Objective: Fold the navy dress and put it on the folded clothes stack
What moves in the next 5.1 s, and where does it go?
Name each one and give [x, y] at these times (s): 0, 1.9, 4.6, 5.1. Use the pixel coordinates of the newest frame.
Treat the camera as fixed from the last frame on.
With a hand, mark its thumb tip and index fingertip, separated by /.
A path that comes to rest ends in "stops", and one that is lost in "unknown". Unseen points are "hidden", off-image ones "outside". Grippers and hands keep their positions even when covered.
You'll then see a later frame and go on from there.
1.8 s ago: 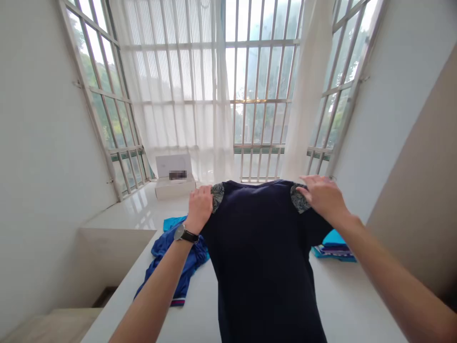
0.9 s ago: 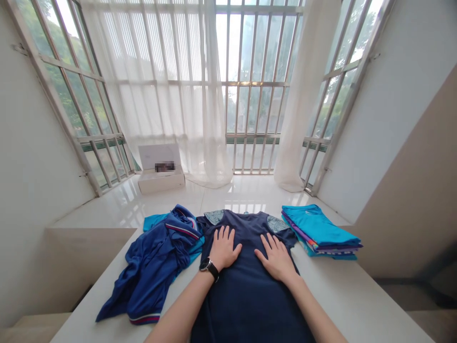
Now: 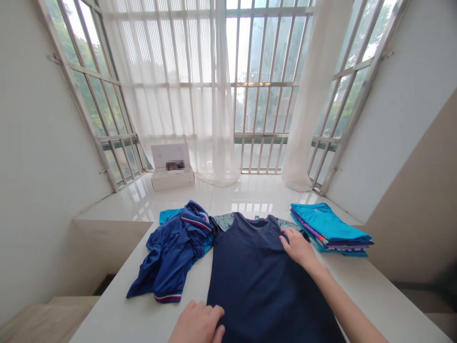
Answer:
navy dress with patterned shoulders: [264, 286] [272, 298] [266, 298] [270, 294]
left hand: [213, 327]/[220, 324] outside unknown
right hand: [282, 236]/[280, 233] outside [231, 216]/[234, 214] [241, 223]/[244, 220]

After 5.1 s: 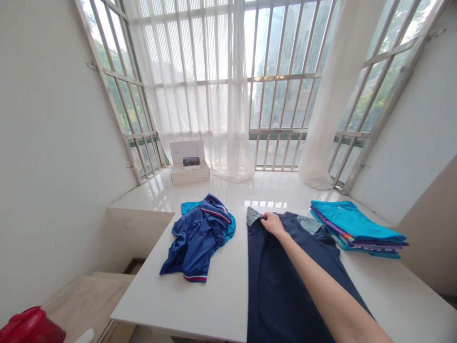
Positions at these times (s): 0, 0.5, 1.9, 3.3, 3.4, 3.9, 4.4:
navy dress with patterned shoulders: [289, 286] [293, 275] [294, 252] [294, 253] [295, 254] [291, 269] [287, 272]
right hand: [259, 217]/[261, 214] [260, 219]/[262, 219] [265, 220]/[260, 222] [259, 222]/[256, 219] [259, 222]/[256, 218] [317, 266]/[316, 254] [318, 245]/[322, 240]

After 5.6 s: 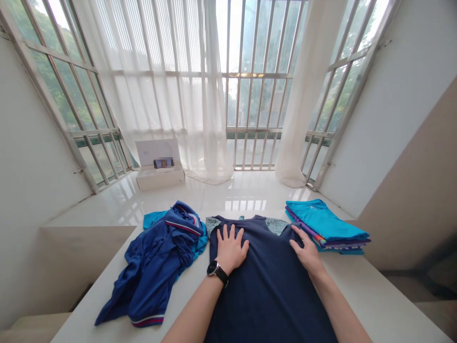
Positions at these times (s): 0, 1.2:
navy dress with patterned shoulders: [264, 286] [257, 274]
left hand: [248, 241]/[242, 229] [270, 225]/[274, 226]
right hand: [291, 238]/[291, 226] [280, 241]/[281, 232]

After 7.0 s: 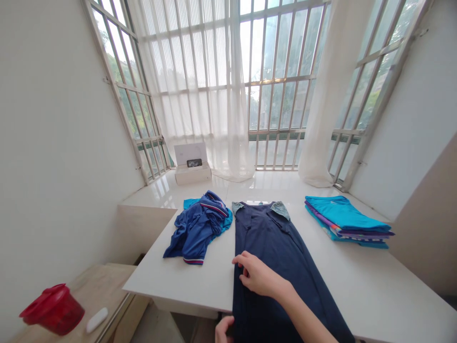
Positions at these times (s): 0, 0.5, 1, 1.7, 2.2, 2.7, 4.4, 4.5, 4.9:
navy dress with patterned shoulders: [277, 269] [276, 270] [275, 268] [278, 276] [281, 287] [287, 302] hidden [288, 282] [278, 271]
right hand: [245, 278]/[232, 266] [241, 271]/[236, 264] [240, 259]/[239, 257] outside/[335, 342] unknown

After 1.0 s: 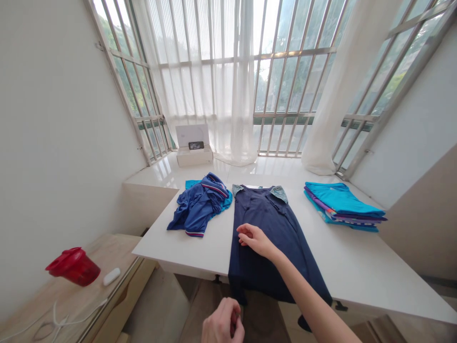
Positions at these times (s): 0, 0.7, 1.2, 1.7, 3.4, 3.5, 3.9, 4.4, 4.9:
navy dress with patterned shoulders: [270, 243] [271, 250] [274, 258] [278, 270] hidden [280, 254] [272, 246] [270, 242] [267, 240]
left hand: [236, 317]/[238, 317] [236, 294]/[235, 299] unknown
right hand: [237, 234]/[237, 233] [321, 309]/[316, 303] unknown

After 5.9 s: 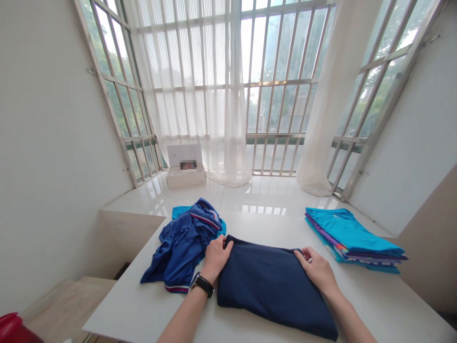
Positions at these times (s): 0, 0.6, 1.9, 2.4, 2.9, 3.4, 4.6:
navy dress with patterned shoulders: [268, 284] [267, 283] [266, 290] [285, 318] outside [275, 326] [284, 333]
left hand: [230, 242]/[227, 244] [231, 242]/[230, 241] [228, 242]/[229, 233] outside outside [247, 288]/[244, 293] [283, 321]/[286, 291]
right hand: [296, 251]/[301, 257] [295, 251]/[297, 254] [297, 261]/[303, 265] [347, 340]/[339, 317] outside [284, 286]/[288, 286] [289, 286]/[287, 276]

